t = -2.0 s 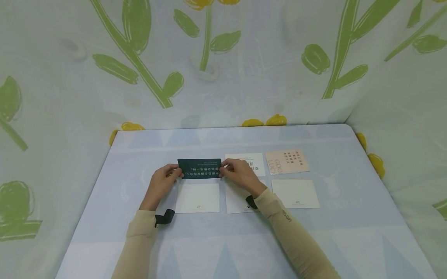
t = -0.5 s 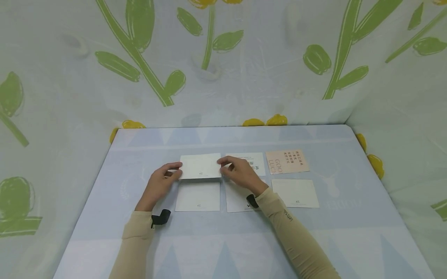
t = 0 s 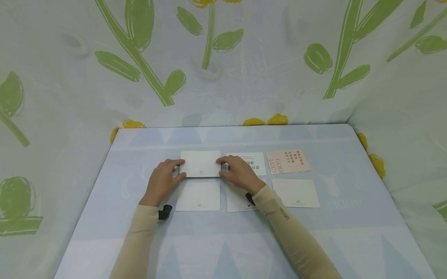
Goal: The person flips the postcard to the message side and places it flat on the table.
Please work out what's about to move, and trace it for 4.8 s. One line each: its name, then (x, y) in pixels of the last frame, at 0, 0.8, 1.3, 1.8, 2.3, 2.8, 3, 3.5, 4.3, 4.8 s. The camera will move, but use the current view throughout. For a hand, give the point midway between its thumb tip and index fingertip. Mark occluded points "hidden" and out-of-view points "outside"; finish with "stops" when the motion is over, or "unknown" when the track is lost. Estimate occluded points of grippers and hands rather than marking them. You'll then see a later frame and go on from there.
left hand: (182, 169) (184, 169) (182, 169) (184, 169) (188, 169) (195, 171) (198, 171) (201, 170) (216, 165) (224, 163)
right hand: (217, 168) (216, 172) (222, 169) (234, 165) (251, 163) (262, 164) (265, 164) (269, 164) (267, 161) (260, 160)

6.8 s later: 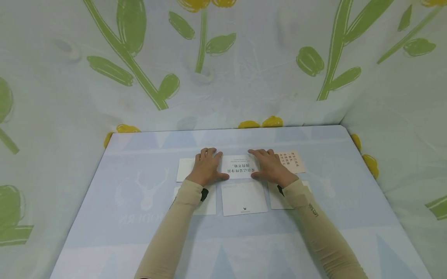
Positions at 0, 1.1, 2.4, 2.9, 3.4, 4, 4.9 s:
right hand: (249, 164) (256, 158) (258, 166) stops

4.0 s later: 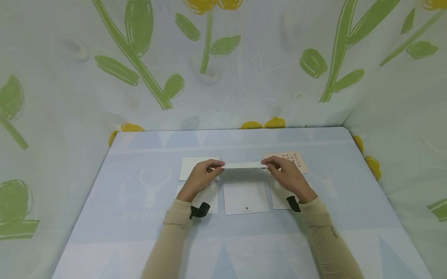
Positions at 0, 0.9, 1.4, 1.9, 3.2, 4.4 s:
left hand: (222, 167) (224, 167) (226, 170) (225, 171) (220, 154) (265, 163)
right hand: (264, 165) (261, 166) (259, 168) (258, 170) (279, 155) (309, 160)

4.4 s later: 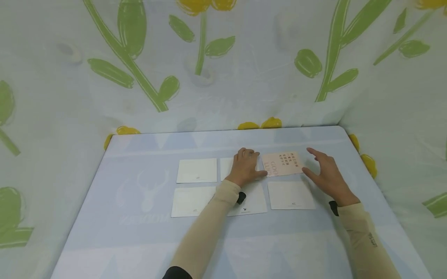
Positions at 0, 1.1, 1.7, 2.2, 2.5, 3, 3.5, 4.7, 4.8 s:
left hand: (262, 163) (268, 165) (268, 164) (270, 162) (269, 159) (266, 161) (266, 163) (266, 156) (266, 155)
right hand: (306, 159) (292, 160) (294, 159) (302, 159) (303, 161) (304, 163) (306, 163) (305, 158) (306, 157)

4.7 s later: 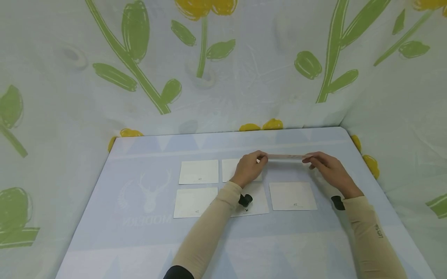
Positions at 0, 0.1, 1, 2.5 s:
pink postcard with white back: (286, 157) (286, 156) (287, 157) (285, 168)
left hand: (267, 157) (267, 156) (266, 155) (266, 170)
right hand: (306, 159) (307, 158) (308, 158) (303, 170)

